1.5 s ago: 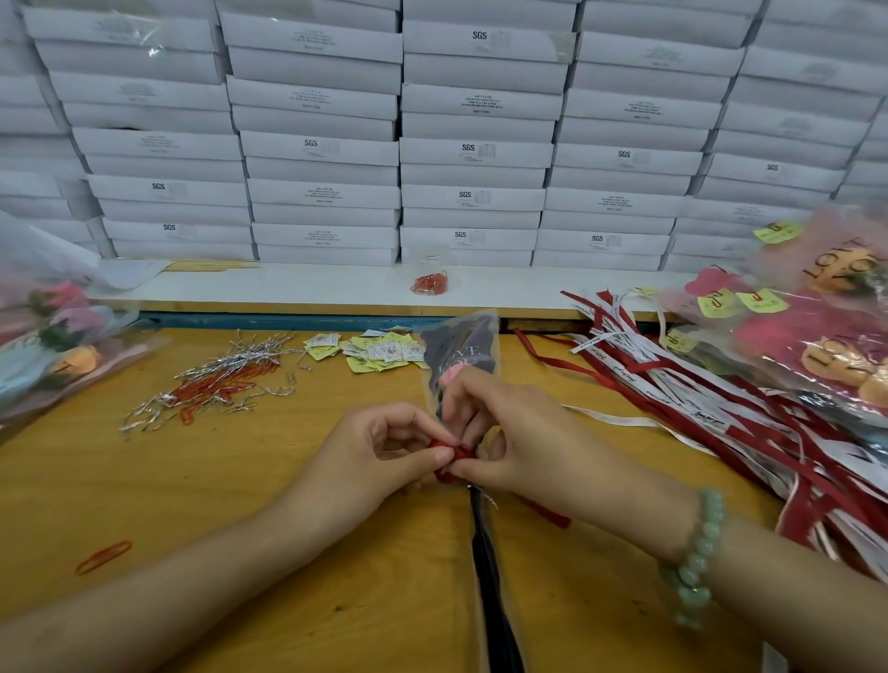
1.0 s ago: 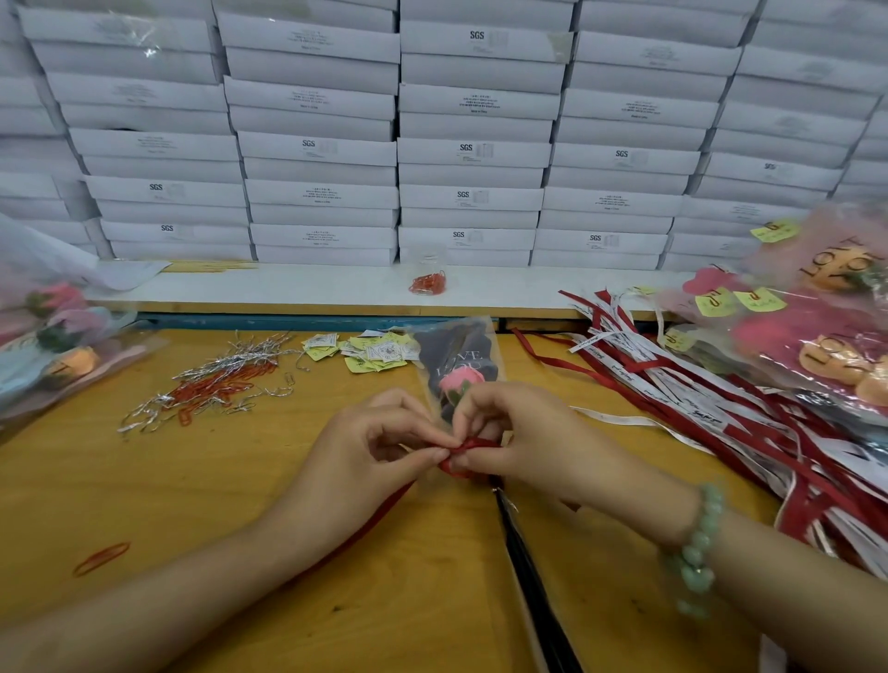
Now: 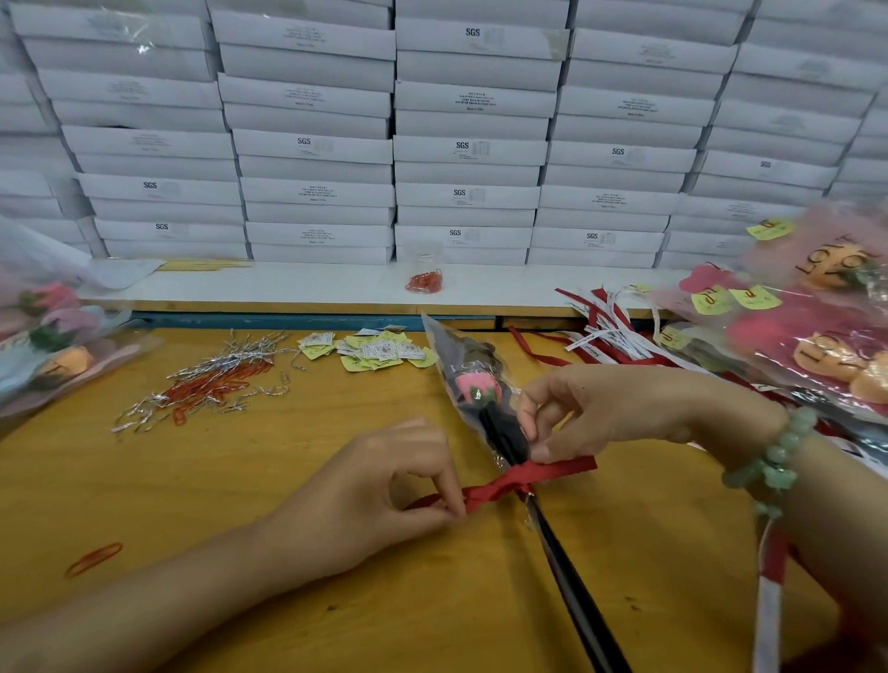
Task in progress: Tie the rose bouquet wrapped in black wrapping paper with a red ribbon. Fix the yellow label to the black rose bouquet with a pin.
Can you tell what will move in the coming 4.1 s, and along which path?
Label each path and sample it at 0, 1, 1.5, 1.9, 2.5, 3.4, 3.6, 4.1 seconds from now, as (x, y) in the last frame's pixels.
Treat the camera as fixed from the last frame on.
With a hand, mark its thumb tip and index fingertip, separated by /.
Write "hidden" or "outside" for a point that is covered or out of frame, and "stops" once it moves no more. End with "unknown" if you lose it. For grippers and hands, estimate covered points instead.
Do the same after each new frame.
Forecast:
pink rose bouquet in black wrapping: (495, 422) (481, 448) (439, 501) (428, 529) (431, 536) (361, 562) (352, 576) (352, 576)
red ribbon: (519, 477) (493, 533) (450, 587) (410, 636) (413, 636) hidden hidden hidden
left hand: (467, 511)/(463, 512) (459, 465)/(496, 430) (449, 458)/(464, 391) (446, 441)/(468, 406) (425, 453)/(453, 408) (385, 390)/(390, 421) (347, 388)/(353, 378) (368, 400)/(364, 369)
right hand: (531, 458)/(527, 443) (534, 541)/(514, 525) unknown

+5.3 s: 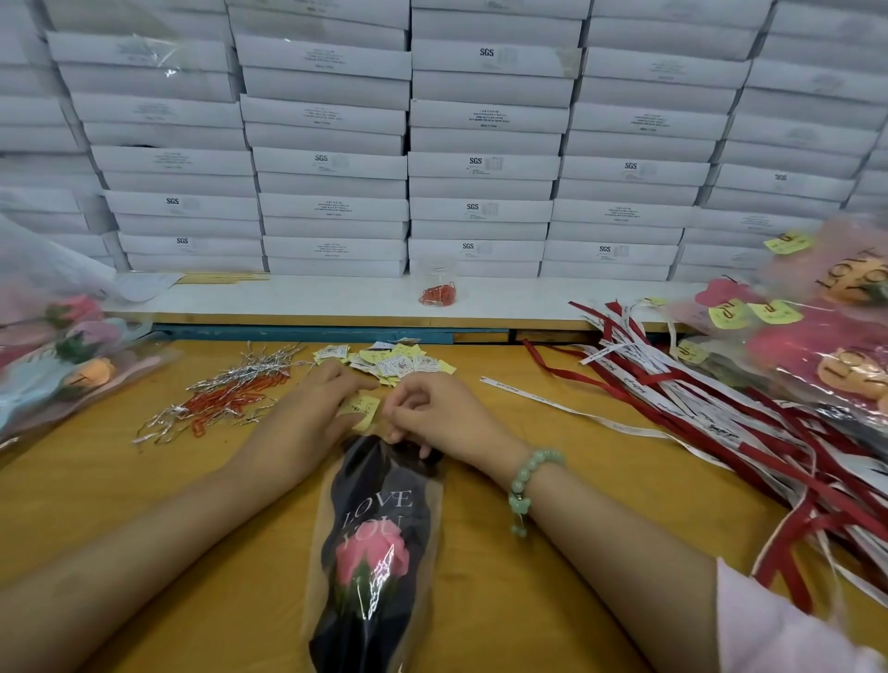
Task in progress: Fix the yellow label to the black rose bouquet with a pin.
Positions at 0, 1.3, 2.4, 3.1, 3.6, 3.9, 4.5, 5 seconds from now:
pink rose bouquet in black wrapping: (365, 604) (366, 604) (366, 601) (366, 601) (366, 599) (387, 565) (390, 549) (387, 565)
yellow label: (361, 409) (380, 401) (376, 407) (376, 409) (376, 408) (381, 394) (392, 394) (376, 395)
red paper clip: hidden hidden hidden hidden (268, 367) (303, 346) (372, 398) (355, 395)
left hand: (362, 409)/(381, 377) (256, 405)/(268, 396) (253, 398)/(268, 397) unknown
right hand: (389, 414)/(385, 415) (387, 387)/(392, 410) (385, 390)/(387, 413) (383, 393)/(388, 417) (385, 391)/(391, 419) (387, 382)/(402, 408) (402, 385)/(409, 409) (379, 396)/(393, 412)

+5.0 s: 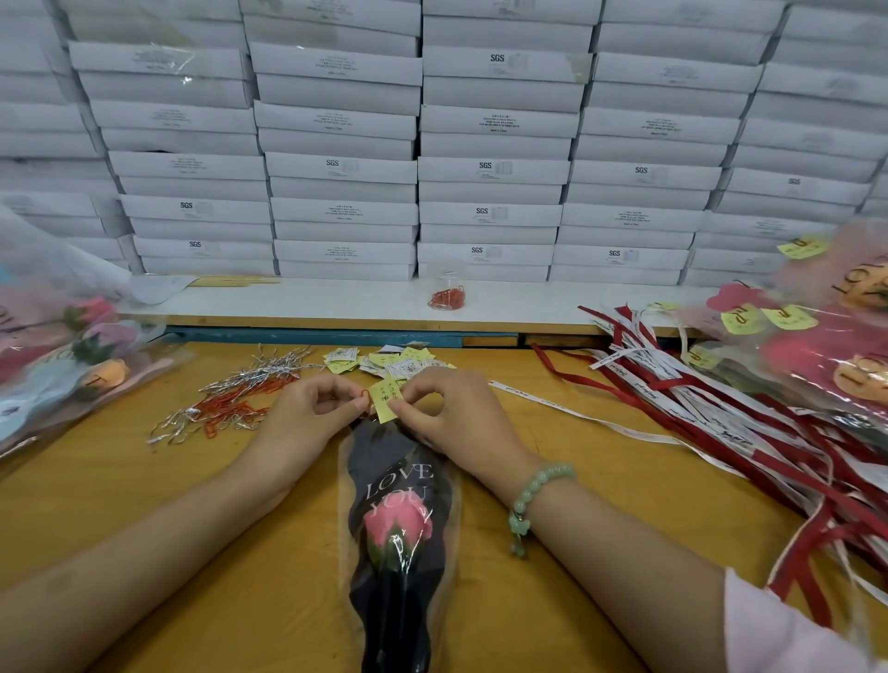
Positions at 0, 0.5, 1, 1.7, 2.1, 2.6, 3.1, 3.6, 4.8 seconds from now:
pink rose bouquet in black wrapping: (397, 569) (394, 568) (393, 568) (394, 584) (395, 585) (387, 592) (387, 592) (387, 597) (387, 600)
yellow label: (386, 398) (386, 399) (384, 398) (390, 416) (394, 418) (385, 423) (391, 425) (396, 426) (387, 428)
red paper clip: (365, 398) (363, 399) (363, 400) (365, 392) (387, 411) (385, 415) (388, 416) (406, 395) (391, 403)
left hand: (367, 401)/(369, 402) (363, 399)/(366, 398) (362, 397)/(363, 396) (361, 387)/(369, 388) (390, 403)/(392, 408) (385, 401)/(395, 399) (390, 410)/(399, 401) (394, 417)/(395, 402) (388, 413)/(380, 405)
right hand: (389, 399)/(403, 415) (389, 399)/(406, 416) (388, 399)/(401, 414) (394, 405)/(409, 402) (393, 402)/(404, 395) (384, 403)/(389, 392) (394, 399)/(392, 402) (412, 383)/(414, 384) (398, 396)/(394, 390)

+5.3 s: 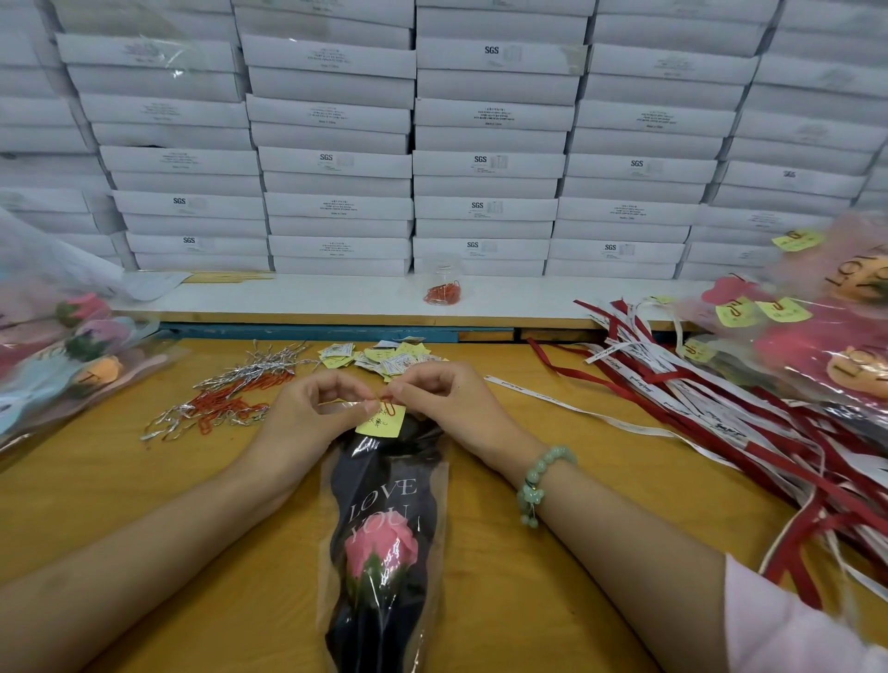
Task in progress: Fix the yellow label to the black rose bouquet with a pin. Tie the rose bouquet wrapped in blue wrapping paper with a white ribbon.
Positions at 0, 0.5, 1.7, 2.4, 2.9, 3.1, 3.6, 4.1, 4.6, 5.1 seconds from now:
pink rose bouquet in black wrapping: (376, 594) (380, 557) (389, 509) (388, 510) hidden hidden hidden hidden hidden hidden
yellow label: (380, 419) (390, 395) (402, 358) (403, 355) hidden hidden hidden hidden hidden hidden
red paper clip: (388, 405) (399, 383) (413, 352) (413, 350) hidden hidden hidden hidden hidden hidden
left hand: (381, 407)/(374, 401) (375, 388)/(380, 368) (387, 422)/(406, 389) (396, 433)/(406, 378) unknown
right hand: (391, 385)/(382, 395) (401, 376)/(397, 366) (427, 406)/(409, 458) (374, 552)/(381, 553) unknown

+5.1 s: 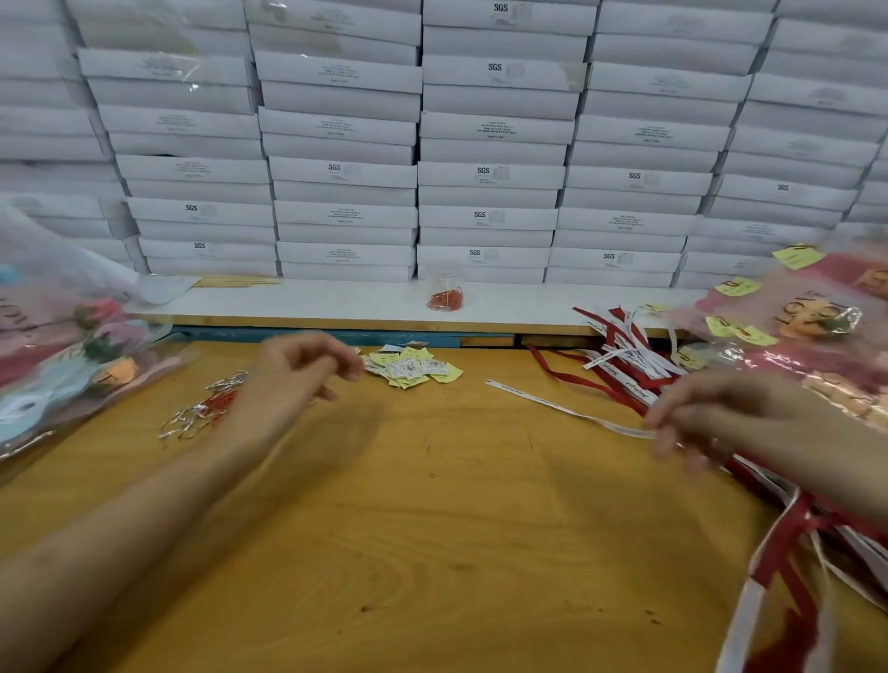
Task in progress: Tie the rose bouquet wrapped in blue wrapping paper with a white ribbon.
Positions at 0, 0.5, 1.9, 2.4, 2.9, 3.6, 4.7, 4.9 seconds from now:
rose bouquet in blue wrapping: (61, 375) (61, 375) hidden hidden hidden (452, 453) (474, 449) (476, 447)

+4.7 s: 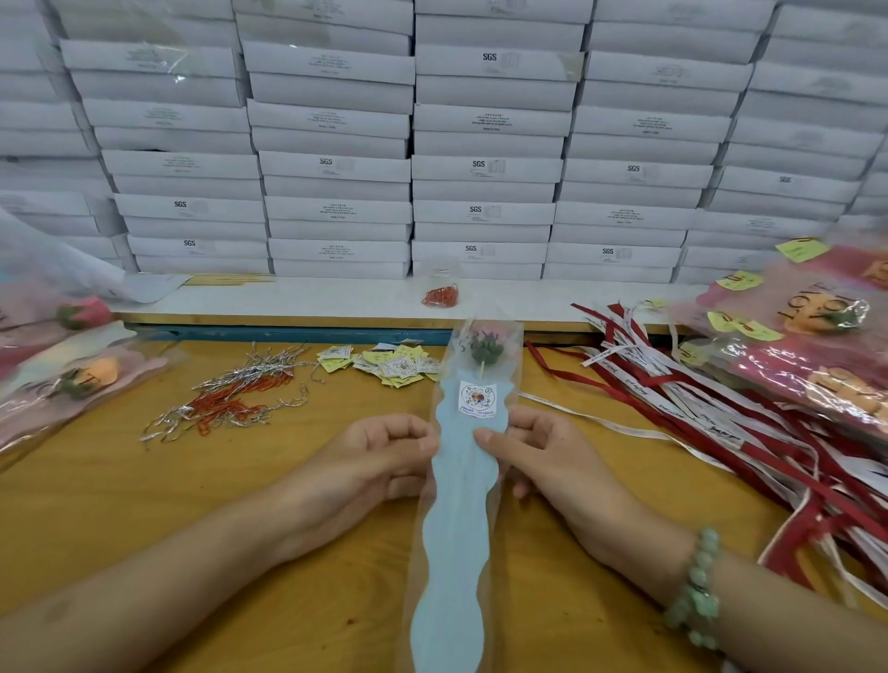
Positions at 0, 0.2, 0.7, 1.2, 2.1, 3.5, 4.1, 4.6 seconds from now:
left hand: (448, 443)/(456, 446) (449, 464)/(451, 465) (455, 470)/(458, 464) (462, 479)/(469, 469) (466, 486)/(455, 454) (469, 518)/(434, 474) (459, 482)/(437, 447) (292, 397)/(299, 389)
right hand: (471, 429)/(460, 418) (472, 429)/(463, 419) (471, 427)/(472, 416) (461, 447)/(469, 399) (468, 457)/(463, 466) (466, 495)/(446, 439) stops

